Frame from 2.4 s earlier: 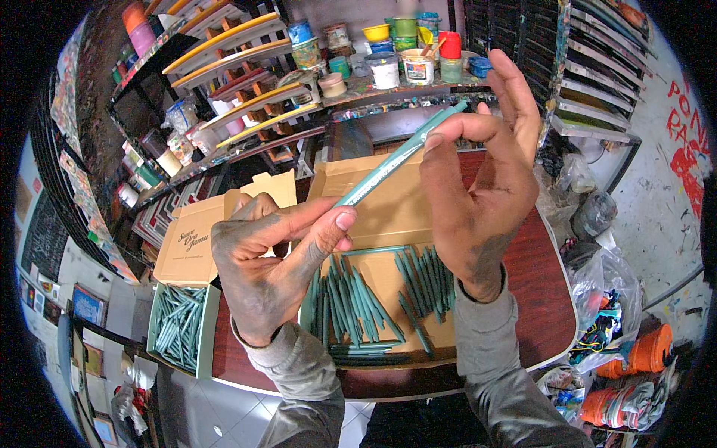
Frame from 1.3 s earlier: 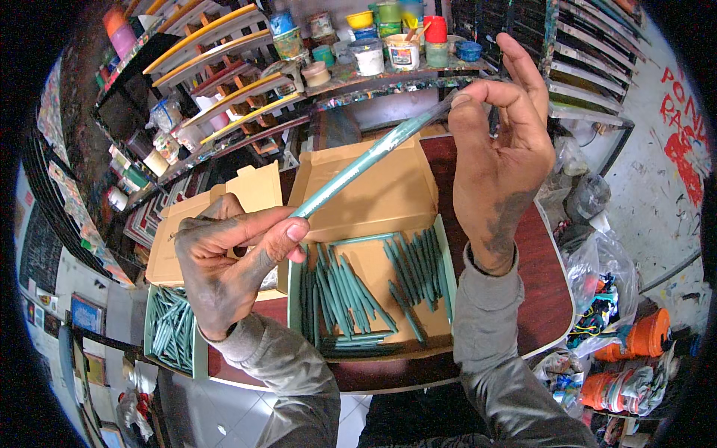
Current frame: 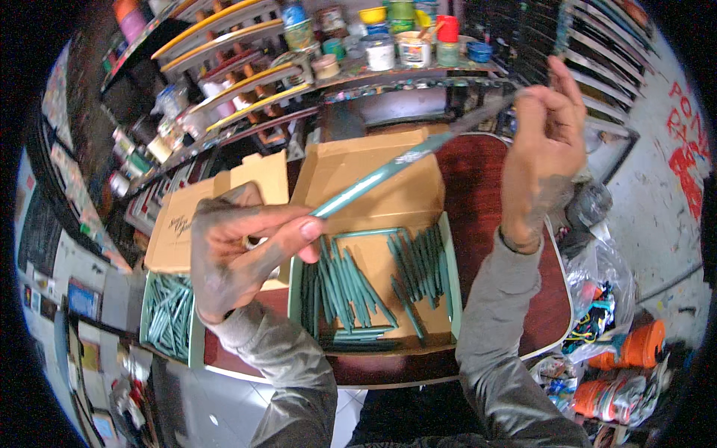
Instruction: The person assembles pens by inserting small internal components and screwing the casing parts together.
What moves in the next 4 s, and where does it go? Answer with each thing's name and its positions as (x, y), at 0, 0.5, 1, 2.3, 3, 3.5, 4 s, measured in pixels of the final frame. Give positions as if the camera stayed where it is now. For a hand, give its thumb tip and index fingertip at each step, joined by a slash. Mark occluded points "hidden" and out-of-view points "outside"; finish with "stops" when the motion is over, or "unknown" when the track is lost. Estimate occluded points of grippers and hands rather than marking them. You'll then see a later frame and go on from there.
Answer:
teal pen with white lettering: (381, 175) (189, 192) hidden hidden hidden hidden hidden
plain teal pen: (408, 307) (408, 307) (408, 307) (413, 288) (310, 180) hidden hidden
left hand: (317, 227)/(318, 218) (184, 247)/(192, 238) (175, 334)/(172, 335) (395, 288)/(401, 275) (293, 167)/(326, 153) unknown

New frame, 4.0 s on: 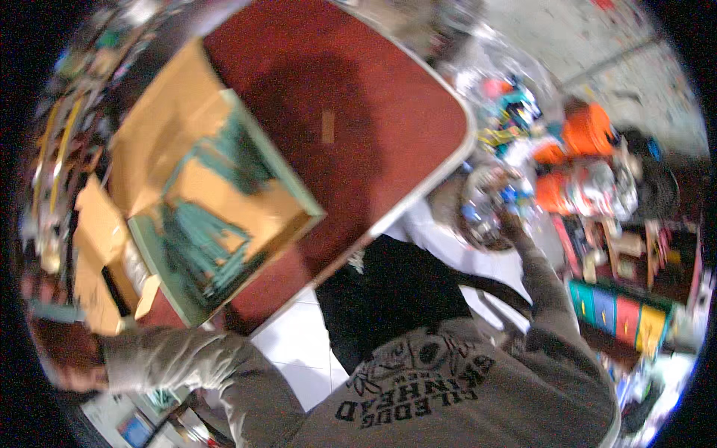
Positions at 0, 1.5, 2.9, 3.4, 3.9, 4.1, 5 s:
plain teal pen: hidden outside hidden hidden (53, 348) (52, 344) (40, 281)
right hand: (493, 217)/(495, 210) (557, 181)/(505, 19) unknown

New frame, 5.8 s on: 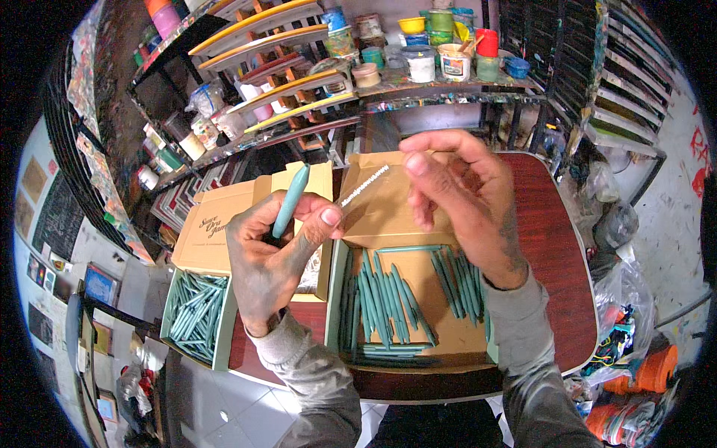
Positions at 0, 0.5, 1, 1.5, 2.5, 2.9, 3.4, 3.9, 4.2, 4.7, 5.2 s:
plain teal pen: (288, 207) (325, 228) (269, 188) (318, 195) (336, 215) (346, 222) (361, 229) (356, 232) (362, 232) stops
clear sticker strip with white lettering: (363, 187) (396, 195) (392, 179) (391, 175) (374, 283) (376, 290) (385, 292) (381, 294) (385, 292) (390, 289) (391, 289)
left hand: (334, 211)/(328, 208) (364, 226)/(353, 207) (327, 183)/(325, 171) (380, 195)/(378, 177) (377, 237)/(379, 232) (382, 245)/(383, 238) (395, 245)/(392, 248) (393, 247)/(386, 248) (392, 246)/(385, 247) (396, 247)/(393, 245) (394, 245)/(391, 244)
right hand: (415, 162)/(412, 154) (425, 181)/(412, 161) (436, 180)/(432, 155) (417, 187)/(411, 174) (410, 223)/(392, 217) (408, 235)/(396, 227) (410, 244)/(407, 232) (414, 241)/(401, 232) (410, 249)/(405, 231) (416, 247)/(410, 234) (412, 243)/(410, 233)

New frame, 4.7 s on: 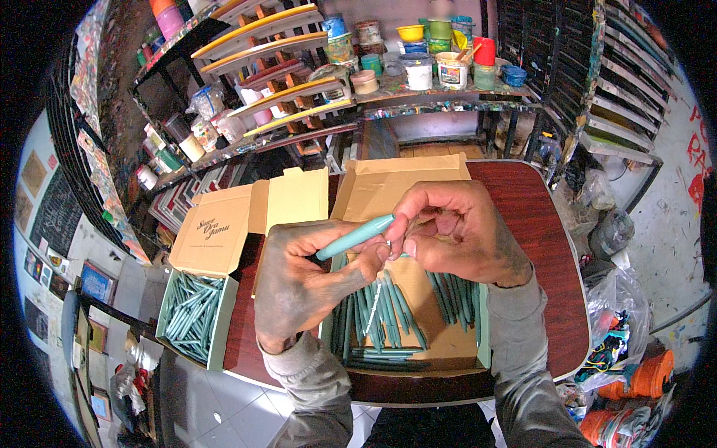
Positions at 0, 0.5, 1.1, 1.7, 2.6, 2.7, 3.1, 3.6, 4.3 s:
plain teal pen: (351, 240) (354, 239) (326, 233) (320, 236) (331, 230) (327, 229) (325, 225) (321, 226) (333, 217)
clear sticker strip with white lettering: (379, 291) (380, 291) (394, 243) (397, 236) (395, 239) (393, 239) (399, 238) (394, 238) (398, 229)
left hand: (385, 251)/(382, 249) (383, 249)/(380, 247) (370, 231)/(365, 211) (360, 230)/(359, 205) (368, 228)/(363, 209) (369, 228)/(361, 207) (367, 226)/(359, 200) (368, 218)/(359, 201) (366, 217)/(361, 197)
right hand: (404, 251)/(398, 239) (400, 247)/(398, 237) (395, 222)/(402, 198) (394, 213)/(401, 200) (397, 215)/(398, 198) (395, 216)/(396, 198) (398, 212)/(397, 195) (393, 212)/(398, 194) (397, 206)/(393, 186)

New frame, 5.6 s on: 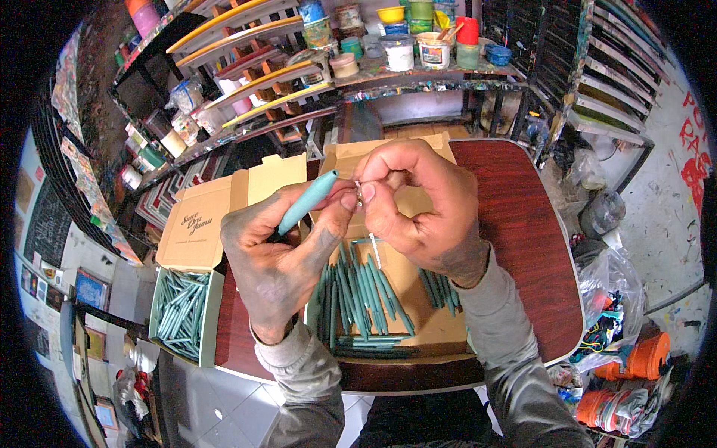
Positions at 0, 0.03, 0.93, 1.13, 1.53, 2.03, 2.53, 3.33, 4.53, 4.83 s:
plain teal pen: (304, 205) (304, 205) (303, 203) (287, 206) (290, 219) (300, 210) (270, 206) (331, 198) (310, 149) (374, 179)
clear sticker strip with white lettering: (370, 228) (370, 228) (376, 219) (363, 214) (350, 179) (364, 168) (353, 187) (386, 229) (443, 176) (480, 156)
left hand: (343, 204)/(335, 184) (343, 204)/(335, 185) (348, 199)/(340, 179) (334, 196)/(327, 177) (339, 196)/(325, 169) (349, 198)/(334, 167) (334, 186)/(321, 173) (352, 210)/(336, 169) (281, 160)/(291, 135) (347, 203)/(354, 173)
right hand: (369, 188)/(372, 175) (368, 188)/(371, 175) (368, 186)/(374, 160) (368, 195)/(362, 156) (357, 194)/(359, 164) (365, 193)/(375, 177) (357, 209)/(367, 190) (387, 210)/(391, 177) (460, 135)/(447, 144) (496, 134)/(490, 132)

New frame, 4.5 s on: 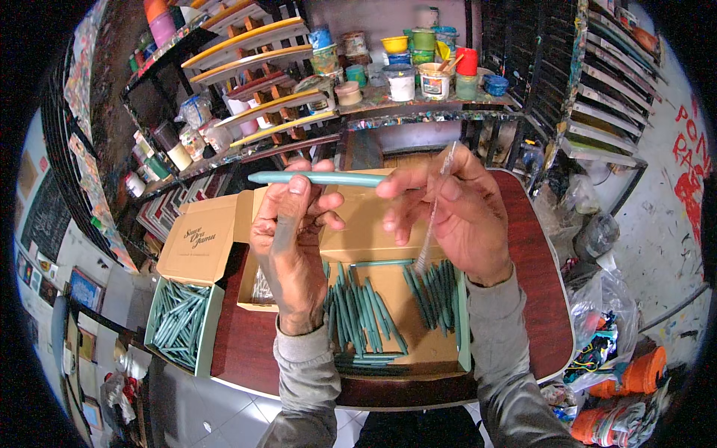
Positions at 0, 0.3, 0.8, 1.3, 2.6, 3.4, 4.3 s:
plain teal pen: (322, 178) (376, 207) (383, 196) (347, 199) (379, 209) (341, 208) (366, 216)
clear sticker strip with white lettering: (436, 207) (469, 190) (438, 207) (391, 234) (383, 238) (385, 237) (379, 249)
left hand: (296, 186)/(305, 164) (352, 228)/(359, 202) (370, 197)/(385, 179) (325, 197)/(349, 159) (337, 208)/(388, 171) (307, 194)/(338, 156) (315, 202)/(373, 166)
right hand: (451, 172)/(440, 179) (483, 170)/(478, 169) (451, 198)/(442, 189) (400, 221)/(392, 218) (387, 216)/(388, 227) (395, 232)/(390, 226) (379, 231)/(375, 232)

